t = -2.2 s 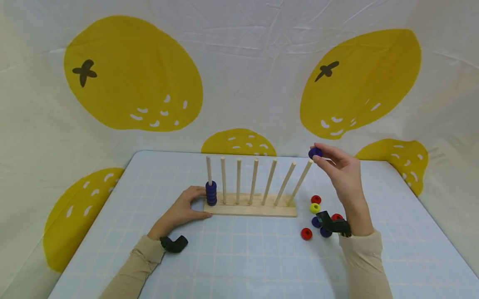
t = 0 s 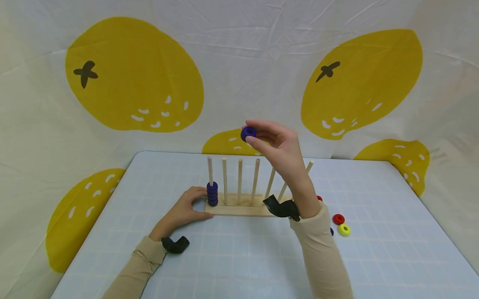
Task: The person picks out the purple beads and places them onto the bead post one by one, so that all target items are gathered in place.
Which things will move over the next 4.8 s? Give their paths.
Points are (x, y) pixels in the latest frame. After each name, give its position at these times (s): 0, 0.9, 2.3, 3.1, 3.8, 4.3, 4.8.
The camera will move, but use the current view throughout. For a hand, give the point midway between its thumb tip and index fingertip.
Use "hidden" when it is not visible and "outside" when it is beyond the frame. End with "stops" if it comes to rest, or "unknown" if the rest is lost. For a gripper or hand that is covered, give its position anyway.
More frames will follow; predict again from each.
purple bead: (249, 134) (215, 144) (211, 181) stops
right hand: (247, 132) (213, 143) (208, 155) (237, 143) (290, 146) (324, 155) (329, 178)

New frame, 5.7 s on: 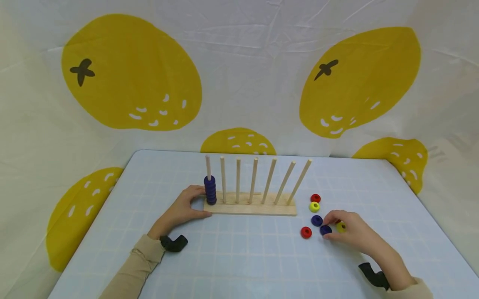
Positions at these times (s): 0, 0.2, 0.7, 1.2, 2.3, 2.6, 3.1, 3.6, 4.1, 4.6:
purple bead: (326, 230) (326, 232) (327, 231) (331, 229) (335, 207) (332, 199) (324, 185) (311, 171) (290, 156) (265, 144)
right hand: (324, 233) (324, 237) (325, 235) (328, 233) (332, 211) (329, 203) (322, 190) (309, 175) (287, 161) (263, 147)

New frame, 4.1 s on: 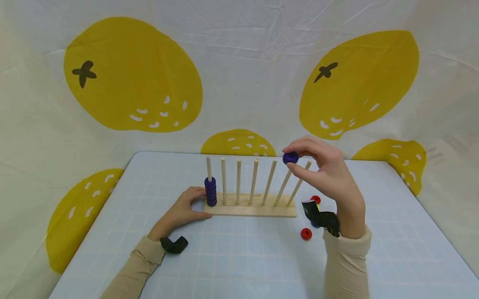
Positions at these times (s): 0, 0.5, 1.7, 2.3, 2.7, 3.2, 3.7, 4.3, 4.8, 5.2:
purple bead: (290, 158) (266, 146) (211, 150) (209, 157) (207, 160) (210, 177) stops
right hand: (287, 162) (263, 148) (208, 151) (206, 159) (206, 160) (207, 158) (214, 147) (242, 145) (274, 149) (307, 152)

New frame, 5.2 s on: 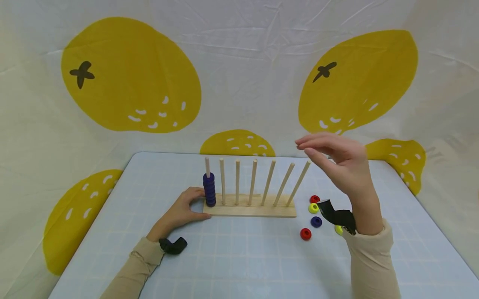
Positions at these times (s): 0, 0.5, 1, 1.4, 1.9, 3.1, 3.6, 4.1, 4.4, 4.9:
purple bead: (317, 222) (317, 222) (317, 222) (317, 222) (317, 223) (316, 224) (317, 218) (318, 215) (316, 212) (315, 208)
right hand: (305, 152) (330, 165) (330, 186) (321, 206) (317, 225) (314, 228) (315, 223) (315, 219) (314, 217) (311, 213)

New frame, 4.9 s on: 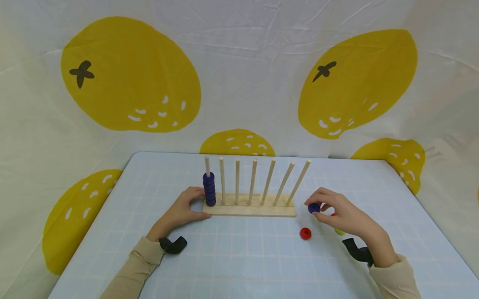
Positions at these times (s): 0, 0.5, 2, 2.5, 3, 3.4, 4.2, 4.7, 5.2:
purple bead: (314, 208) (310, 205) (296, 177) (282, 164) (263, 149) (243, 143) (217, 140) (210, 153) (208, 157)
right hand: (311, 213) (306, 210) (291, 184) (277, 170) (257, 153) (240, 147) (217, 140) (208, 154) (205, 157)

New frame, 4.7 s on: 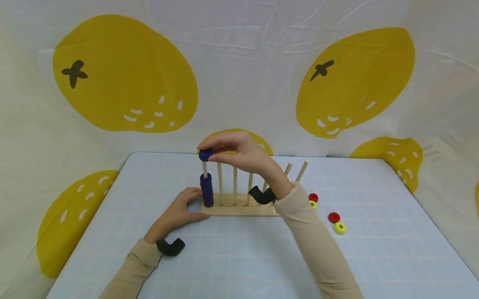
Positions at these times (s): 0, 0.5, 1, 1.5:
purple bead: (206, 154) (204, 158) (205, 173) (205, 173)

